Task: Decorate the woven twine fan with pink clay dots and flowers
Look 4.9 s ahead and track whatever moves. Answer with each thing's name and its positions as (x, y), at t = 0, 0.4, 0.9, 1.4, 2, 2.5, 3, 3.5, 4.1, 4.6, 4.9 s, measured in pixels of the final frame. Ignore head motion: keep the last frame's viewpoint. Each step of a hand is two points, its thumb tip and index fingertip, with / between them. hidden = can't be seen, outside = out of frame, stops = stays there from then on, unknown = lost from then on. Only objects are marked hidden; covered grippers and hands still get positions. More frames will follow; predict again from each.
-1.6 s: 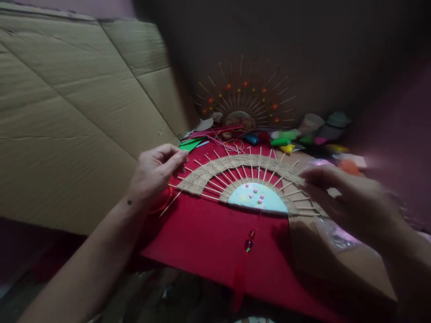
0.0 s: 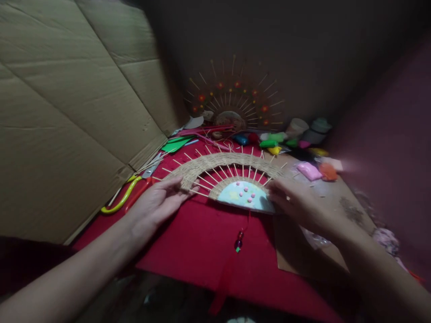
pink clay ball: (238, 184) (238, 184) (236, 183) (197, 172) hidden hidden hidden (179, 178) stops
pink clay ball: (241, 195) (241, 195) (241, 195) (241, 195) (241, 195) (241, 195) (241, 195) (241, 195) (241, 195) (192, 173) (183, 175)
left hand: (185, 180)/(184, 173) (187, 181)/(191, 169) (184, 181)/(187, 168) (180, 175)/(187, 165) (181, 176)/(186, 164) (180, 177)/(184, 168) (181, 174)/(182, 167) (184, 174)/(187, 163) (180, 174)/(187, 163) stops
right hand: (272, 194)/(271, 196) (266, 185)/(261, 190) (240, 181)/(240, 187) (201, 174)/(198, 175) (185, 175)/(181, 177) (184, 182)/(184, 185) (189, 176)/(181, 179) (220, 165)/(211, 169) (253, 187)/(249, 190) (197, 172)/(194, 173) (185, 175)/(183, 176)

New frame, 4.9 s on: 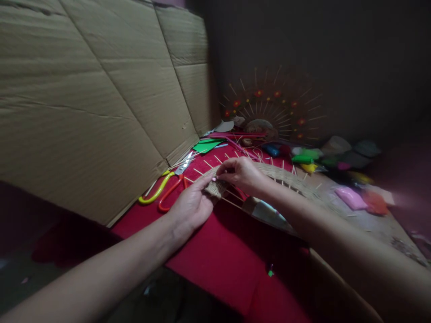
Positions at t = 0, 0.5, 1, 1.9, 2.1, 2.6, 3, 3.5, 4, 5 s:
pink clay ball: (281, 210) (281, 210) (281, 210) (281, 210) (281, 210) (225, 171) (217, 175) (217, 176) (217, 176) hidden
right hand: (218, 177)/(216, 178) (223, 177)/(216, 179) (225, 176)/(216, 177) (297, 216)/(295, 220) (297, 212)/(293, 216) (228, 170)/(226, 171) (221, 174)/(217, 176) (223, 175)/(216, 181) (223, 174)/(214, 180) (227, 176)/(219, 181)

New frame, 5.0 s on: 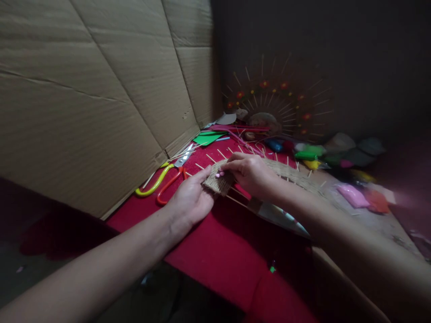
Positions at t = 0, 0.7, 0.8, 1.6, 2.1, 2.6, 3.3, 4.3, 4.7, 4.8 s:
pink clay ball: hidden hidden hidden (242, 173) (216, 168) hidden hidden (217, 171) stops
pink clay ball: (291, 217) (291, 217) (291, 217) (291, 217) (291, 217) (291, 217) (291, 217) (262, 182) (248, 177) (245, 176)
left hand: (212, 167)/(225, 162) (213, 166)/(226, 161) (213, 166)/(225, 161) (208, 164)/(224, 161) (209, 167)/(216, 165) (209, 168)/(216, 166) (210, 167)/(220, 164) (213, 166)/(225, 163) (212, 167)/(218, 164) (212, 167)/(218, 165)
right hand: (229, 170)/(220, 175) (271, 171)/(264, 176) (289, 188)/(289, 192) (244, 174)/(243, 176) (220, 167)/(216, 170) (222, 173)/(217, 179) (227, 165)/(221, 171) (263, 183)/(264, 187) (218, 169)/(215, 171) (218, 170)/(215, 171)

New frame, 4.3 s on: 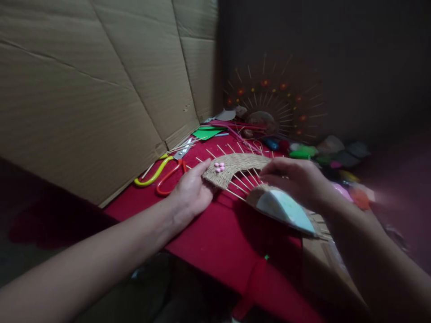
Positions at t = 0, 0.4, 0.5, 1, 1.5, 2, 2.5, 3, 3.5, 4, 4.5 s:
woven twine fan: (269, 181) (266, 184) (266, 184) (266, 184) (268, 184) (277, 183) stops
pink clay ball: (261, 176) (248, 172) (245, 171) (232, 167) (220, 163) stops
right hand: (261, 177)/(262, 182) (218, 163)/(215, 165) (218, 164)/(215, 165) (223, 168)/(215, 174) (227, 165)/(218, 165) (215, 201)/(220, 154) (205, 213)/(209, 160) unknown

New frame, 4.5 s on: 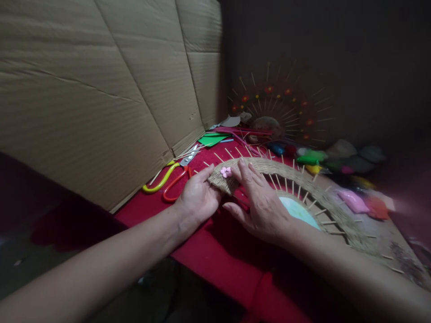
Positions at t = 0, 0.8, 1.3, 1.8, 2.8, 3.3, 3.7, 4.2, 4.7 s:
right hand: (225, 203)/(233, 160) (223, 198)/(227, 155) (227, 196)/(235, 151) (229, 196)/(236, 154) (228, 206)/(228, 164) (231, 208)/(228, 173) (231, 203)/(236, 160) (226, 203)/(228, 159) (223, 203)/(225, 161)

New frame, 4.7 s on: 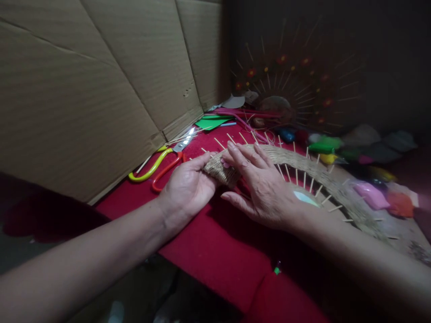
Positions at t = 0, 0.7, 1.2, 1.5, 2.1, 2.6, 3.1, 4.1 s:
woven twine fan: (287, 179) (288, 180) (289, 179) (288, 180) (287, 180) (294, 180) (302, 181) (302, 181)
right hand: (220, 197)/(224, 147) (229, 196)/(234, 141) (228, 198)/(227, 153) (222, 202)/(224, 154) (226, 193)/(235, 147) (242, 175)/(252, 131) (361, 135)/(360, 130) (331, 147)/(332, 145)

